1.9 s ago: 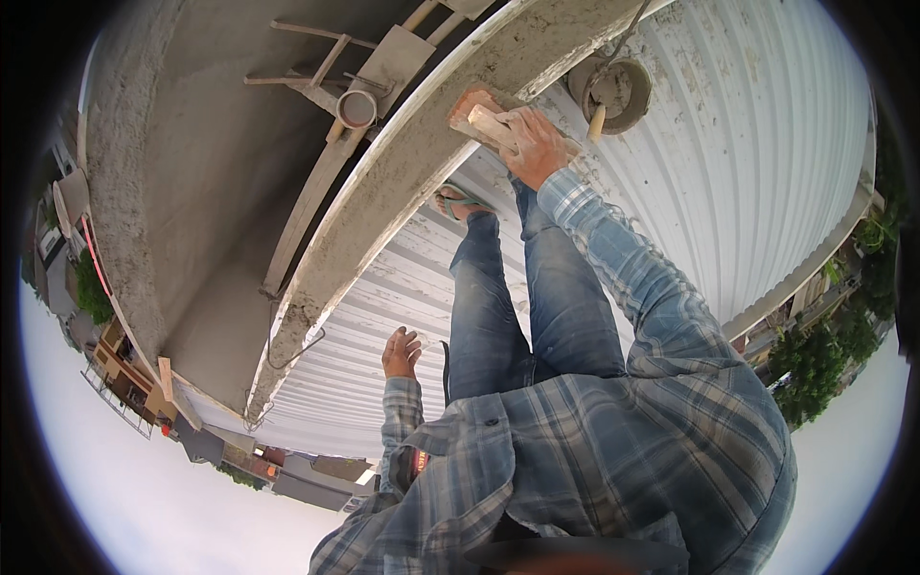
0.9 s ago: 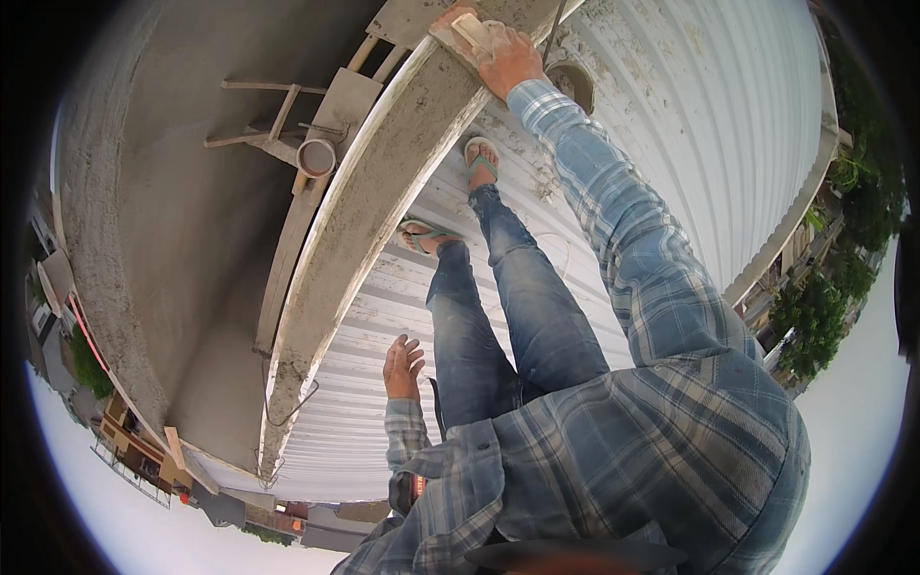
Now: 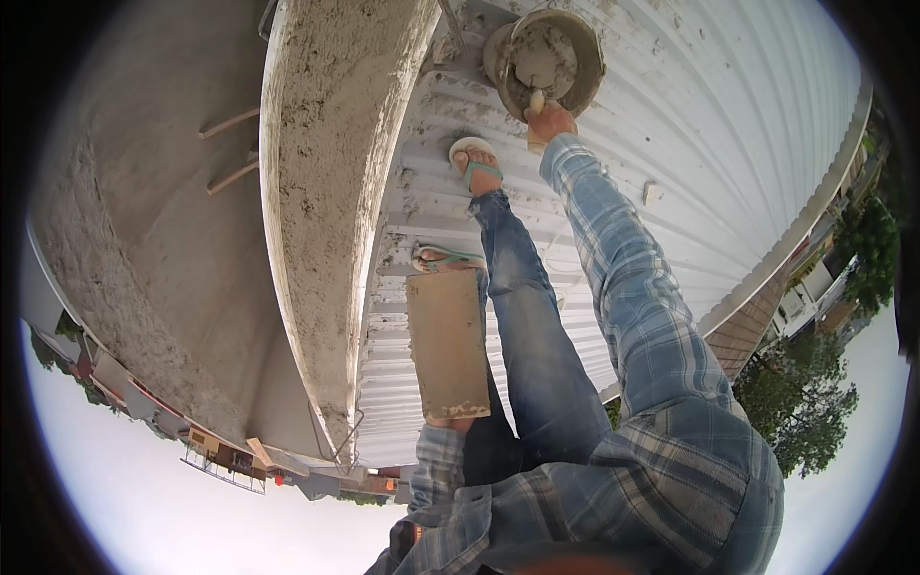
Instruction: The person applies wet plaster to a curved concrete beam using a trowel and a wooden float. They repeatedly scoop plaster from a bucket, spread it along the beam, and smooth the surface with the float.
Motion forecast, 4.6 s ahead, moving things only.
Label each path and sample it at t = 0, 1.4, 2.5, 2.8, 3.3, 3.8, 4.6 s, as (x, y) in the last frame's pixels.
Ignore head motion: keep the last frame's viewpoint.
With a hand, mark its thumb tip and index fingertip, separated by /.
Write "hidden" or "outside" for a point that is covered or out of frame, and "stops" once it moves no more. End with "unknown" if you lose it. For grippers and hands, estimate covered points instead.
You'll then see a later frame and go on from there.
wooden plastering float: (448, 344) (448, 343) (361, 161) (369, 105) (327, 199) (319, 204) (341, 60)
pointed metal trowel with wooden handle: (539, 89) (537, 137) (536, 94) stops
left hand: (433, 372)/(453, 355) (439, 375)/(451, 360) (448, 364)/(468, 352) (455, 367)/(473, 353) (463, 365)/(480, 352) (460, 371)/(477, 356) (472, 370)/(487, 355)
right hand: (528, 114)/(551, 112) (533, 183)/(554, 153) (399, 183)/(387, 148) (394, 150)/(385, 111) (360, 199)/(345, 163) (344, 220)/(332, 182) (349, 75)/(356, 22)

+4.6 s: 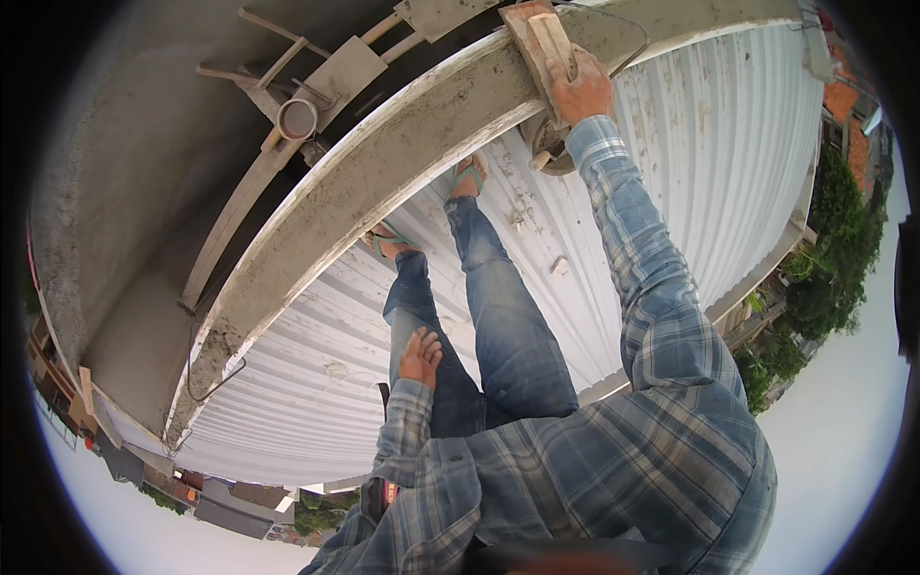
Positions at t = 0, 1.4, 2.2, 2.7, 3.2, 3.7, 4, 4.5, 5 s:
wooden plastering float: (548, 55) (490, 69) (521, 80) (454, 103) (388, 136) (548, 70) (378, 178) (555, 56) (541, 51)
left hand: (413, 332)/(423, 327) (415, 330)/(426, 325) (413, 334)/(425, 329) (400, 344)/(413, 335) (394, 343)/(407, 335) (409, 335)/(420, 328) (399, 340)/(412, 332) (406, 332)/(416, 326) (333, 132)/(339, 125)
right hand: (550, 65)/(569, 49) (499, 88)/(508, 63) (520, 84)/(539, 66) (447, 126)/(466, 99) (408, 162)/(417, 130) (544, 71)/(563, 53) (385, 189)/(399, 161) (557, 72)/(576, 54) (529, 69)/(545, 51)

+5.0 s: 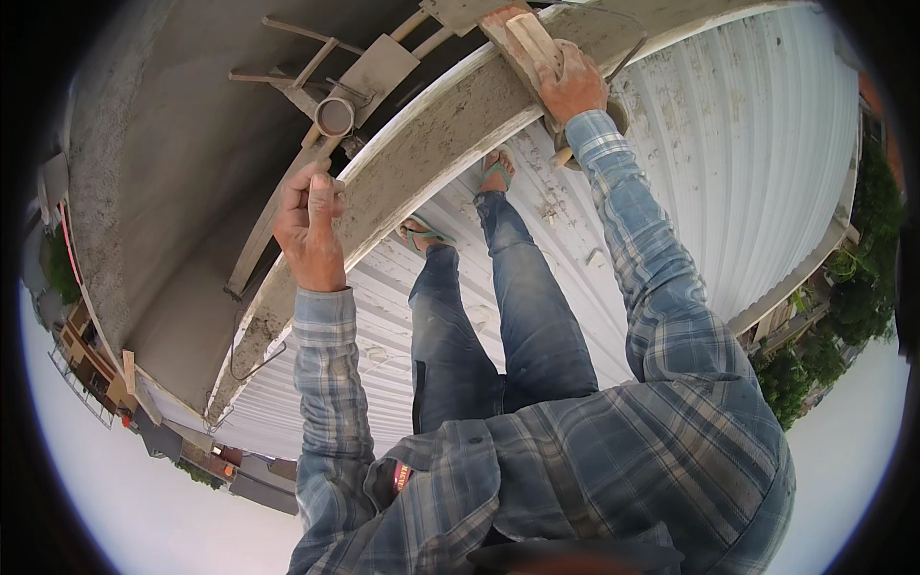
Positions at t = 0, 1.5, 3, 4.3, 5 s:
wooden plastering float: (533, 55) (624, 5) (556, 76) (479, 310) (522, 299)
pointed metal trowel with wooden handle: (562, 155) (562, 155) (562, 155) (562, 155) (584, 158)
left hand: (324, 173)/(333, 161) (385, 282)/(376, 272) (685, 181)/(652, 122) (483, 336)/(491, 324) (517, 327)/(525, 318)
right hand: (523, 75)/(539, 53) (628, 24)/(644, 8) (558, 90)/(576, 66) (557, 197)/(553, 197) (576, 158)/(578, 165)

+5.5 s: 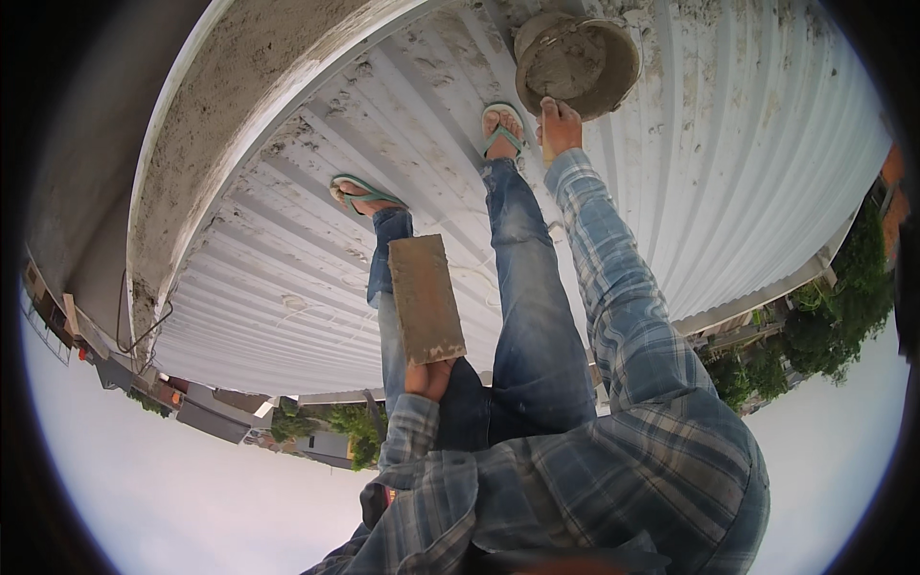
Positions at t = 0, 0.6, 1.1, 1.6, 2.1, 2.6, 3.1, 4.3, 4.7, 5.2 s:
wooden plastering float: (427, 299) (427, 290) (411, 282) (349, 290) (339, 293) (338, 293) (334, 282) (282, 304) (274, 309) (271, 309)
pointed metal trowel with wooden handle: (552, 93) (613, 129) (367, 115) (258, 137) (276, 146) (266, 142) (258, 183) (231, 223) (217, 273) (226, 258)
left hand: (417, 335)/(433, 321) (419, 330)/(432, 315) (413, 323)/(416, 307) (355, 326)/(358, 312) (344, 328)/(345, 314) (342, 327)/(344, 314) (336, 320)/(340, 306) (279, 333)/(290, 325) (270, 329)/(286, 323) (268, 329)/(284, 323)
right hand: (549, 97)/(542, 107) (616, 155)/(604, 162) (409, 193)/(423, 144) (273, 192)/(299, 154) (281, 210)/(315, 173) (260, 199)/(301, 169) (272, 242)/(302, 209) (246, 275)/(268, 256) (227, 292)/(239, 296) (229, 272)/(241, 270)

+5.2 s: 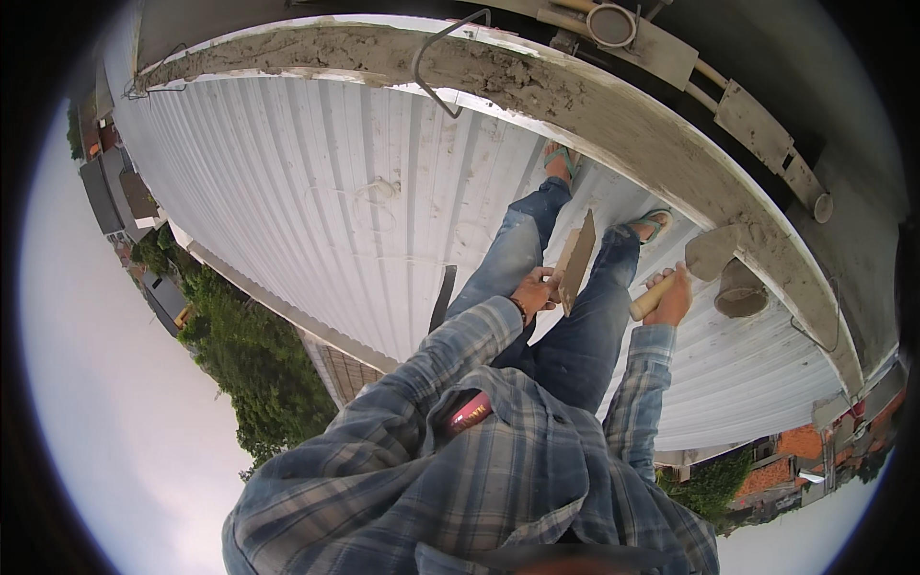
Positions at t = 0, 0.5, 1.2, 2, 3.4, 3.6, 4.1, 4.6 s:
wooden plastering float: (576, 263) (577, 263) (566, 262) (568, 258) (568, 258) (568, 259) (569, 259) (620, 292)
pointed metal trowel with wooden handle: (696, 264) (702, 267) (677, 256) (694, 229) (676, 201) (674, 194) (694, 302) (730, 297)
left hand: (561, 274)/(557, 275) (563, 274)/(557, 275) (545, 272)/(545, 272) (547, 271)/(547, 269) (546, 270)/(548, 268) (545, 272)/(547, 268) (545, 270)/(548, 267) (593, 301)/(599, 298)
right hand: (681, 265)/(676, 268) (687, 265)/(684, 268) (664, 258)/(667, 257) (672, 235)/(674, 232) (658, 209)/(660, 209) (652, 201)/(653, 200) (688, 303)/(688, 302) (712, 329)/(705, 322)

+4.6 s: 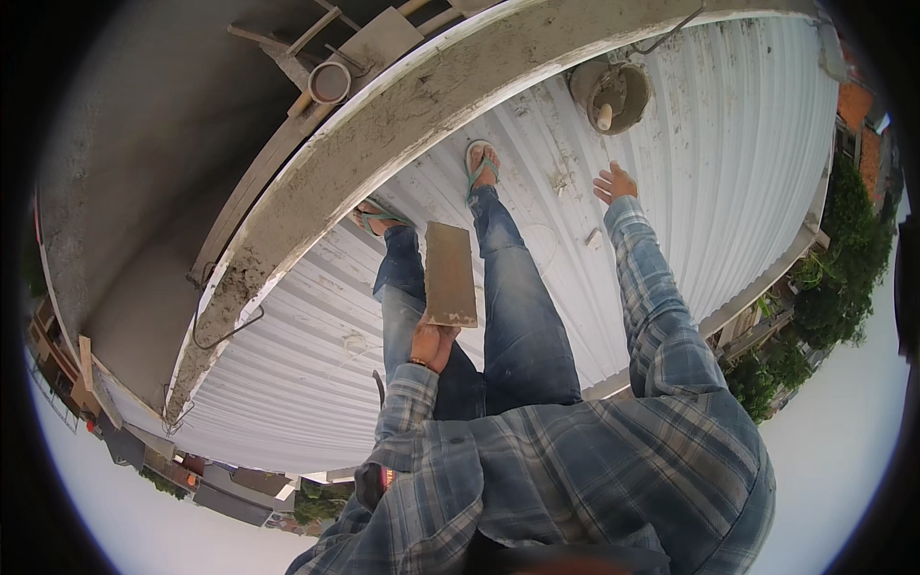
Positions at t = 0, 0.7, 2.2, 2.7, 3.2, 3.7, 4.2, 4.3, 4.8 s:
wooden plastering float: (450, 275) (497, 101) (553, 50) (416, 122) (479, 110) (528, 74) (518, 81) (512, 70) (436, 78)
left hand: (430, 310)/(439, 299) (439, 303)/(426, 295) (398, 285)/(376, 280) stops
right hand: (606, 163)/(601, 165) (491, 107)/(513, 89) (546, 50)/(567, 32) (419, 132)/(439, 103) (479, 120)/(497, 91) (527, 80)/(549, 54) (523, 83)/(539, 57) (513, 73)/(530, 48) (451, 95)/(460, 73)

